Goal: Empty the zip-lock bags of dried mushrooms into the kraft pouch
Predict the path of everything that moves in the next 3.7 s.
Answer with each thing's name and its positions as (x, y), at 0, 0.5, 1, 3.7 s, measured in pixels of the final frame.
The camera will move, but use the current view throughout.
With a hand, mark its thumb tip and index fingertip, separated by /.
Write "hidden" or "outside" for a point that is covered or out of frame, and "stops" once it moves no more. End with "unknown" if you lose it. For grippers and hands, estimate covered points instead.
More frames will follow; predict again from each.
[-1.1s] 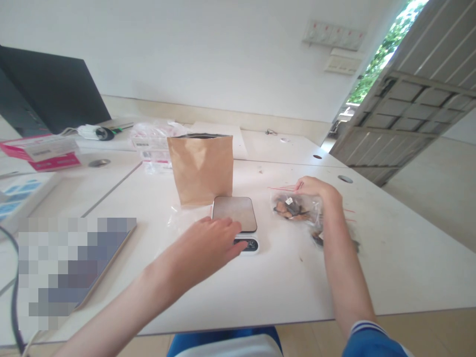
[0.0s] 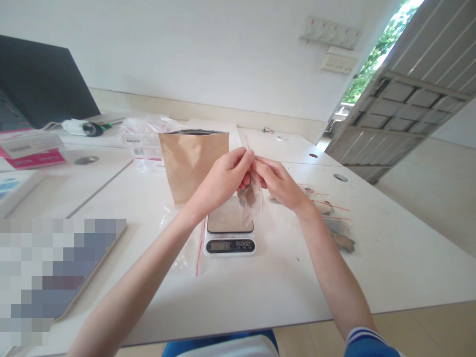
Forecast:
clear zip-lock bag with red seal: (249, 190) (262, 170) (267, 188) (200, 212)
left hand: (254, 151)/(247, 171) (238, 155)/(229, 169) (209, 176)/(224, 200) (181, 206)/(198, 202)
right hand: (252, 159)/(258, 181) (286, 139)/(301, 157) (283, 139)/(291, 170) (193, 218)/(196, 221)

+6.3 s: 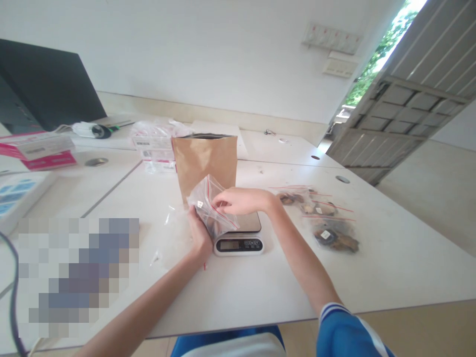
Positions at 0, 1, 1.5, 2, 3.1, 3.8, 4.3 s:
bunch of dried mushrooms: hidden hidden (216, 217) (220, 200) (228, 130) (219, 133) (225, 130)
right hand: (221, 211)/(217, 217) (221, 234)/(213, 224) (215, 239)/(217, 223) (218, 218)/(212, 206) (217, 130)/(222, 120) (213, 131)/(210, 132) (218, 126)/(218, 122)

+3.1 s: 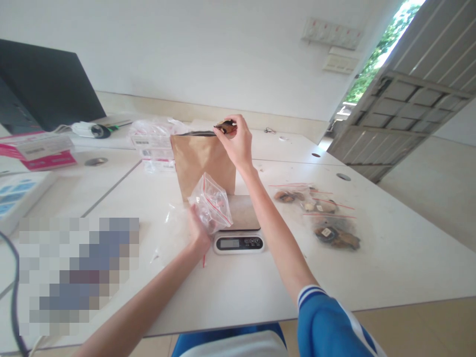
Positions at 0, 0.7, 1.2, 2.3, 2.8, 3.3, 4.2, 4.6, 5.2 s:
clear zip-lock bag with red seal: (210, 204) (210, 203) (211, 203) (212, 202) (209, 204) (208, 207) (214, 206) (220, 210) (230, 215)
bunch of dried mushrooms: (227, 127) (218, 130) (224, 127) hidden hidden hidden hidden hidden hidden
small dried mushroom piece: hidden hidden hidden hidden hidden (208, 202) (223, 131) hidden hidden
left hand: (197, 204)/(207, 200) (196, 205)/(206, 201) (198, 204)/(209, 199) (198, 205)/(209, 201) (195, 201)/(205, 203) (196, 202)/(205, 203) (199, 202)/(210, 199) (195, 203)/(212, 207) (212, 198)/(217, 206)
right hand: (216, 127)/(221, 117) (212, 129)/(209, 129) (217, 123)/(216, 119) (216, 132)/(209, 133) unknown

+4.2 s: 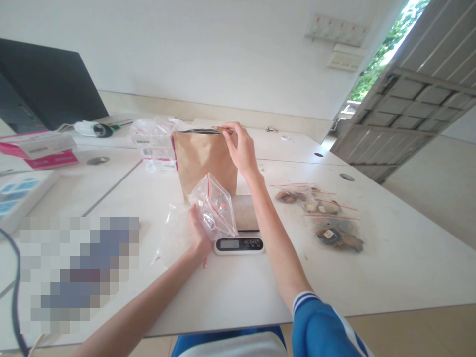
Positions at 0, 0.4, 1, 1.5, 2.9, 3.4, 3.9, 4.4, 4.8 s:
clear zip-lock bag with red seal: (213, 206) (219, 211) (228, 218) (201, 233) (176, 243) stops
clear zip-lock bag with red seal: (288, 196) (288, 196) (288, 196) (288, 196) (249, 268) (235, 247) (244, 248) (248, 246) (236, 253)
left hand: (198, 202)/(209, 199) (194, 203)/(211, 207) (211, 198)/(216, 206) (185, 207)/(192, 211) (239, 244)/(235, 250) (236, 244)/(239, 262) (249, 253)/(244, 275) (194, 233)/(206, 253) (220, 244)/(234, 235)
right hand: (224, 130)/(219, 127) (215, 127)/(214, 129) (241, 185)/(240, 198) (215, 259)/(219, 240) (268, 220)/(256, 226) (233, 263)/(243, 274) (246, 260)/(253, 282) (293, 235)/(290, 265) (265, 233)/(268, 244)

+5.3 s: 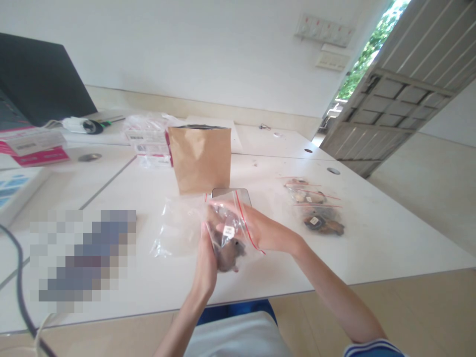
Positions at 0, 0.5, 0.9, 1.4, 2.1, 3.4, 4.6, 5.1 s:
clear zip-lock bag with red seal: (231, 236) (221, 230) (222, 227) (220, 230) (211, 224) (197, 224) stops
bunch of dried mushrooms: hidden hidden hidden (221, 227) (231, 211) (227, 106) (219, 118) (213, 122)
left hand: (207, 219)/(231, 222) (195, 217)/(212, 212) (197, 212)/(215, 219) (202, 212)/(216, 213) (189, 216)/(208, 211) (191, 223)/(200, 215) (188, 223)/(197, 217) (189, 224)/(196, 212)
right hand: (224, 231)/(207, 215) (218, 248)/(215, 212) (217, 240)/(222, 217) (223, 245)/(214, 240) (222, 213)/(222, 207) (219, 94)/(220, 89) (210, 117)/(210, 111) (204, 119)/(205, 118)

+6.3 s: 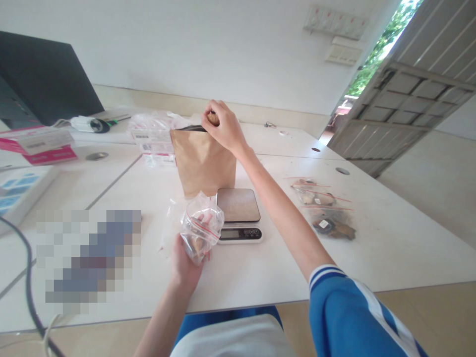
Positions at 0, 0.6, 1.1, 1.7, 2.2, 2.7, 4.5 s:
clear zip-lock bag with red seal: (202, 227) (201, 227) (202, 228) (204, 235) (208, 224) (201, 223) (179, 230)
bunch of dried mushrooms: (196, 243) (196, 243) (195, 237) (199, 238) (203, 224) (219, 220) hidden
left hand: (195, 227)/(202, 216) (194, 226)/(201, 221) (191, 226)/(200, 217) (181, 224)/(201, 213) (184, 213)/(198, 203) (172, 206)/(187, 201) (162, 210)/(154, 194)
right hand: (202, 117)/(203, 120) (205, 105)/(209, 117) (199, 111)/(208, 117) (211, 162)/(195, 169) (205, 252)/(191, 226) (203, 238)/(199, 220) (201, 121)/(200, 126)

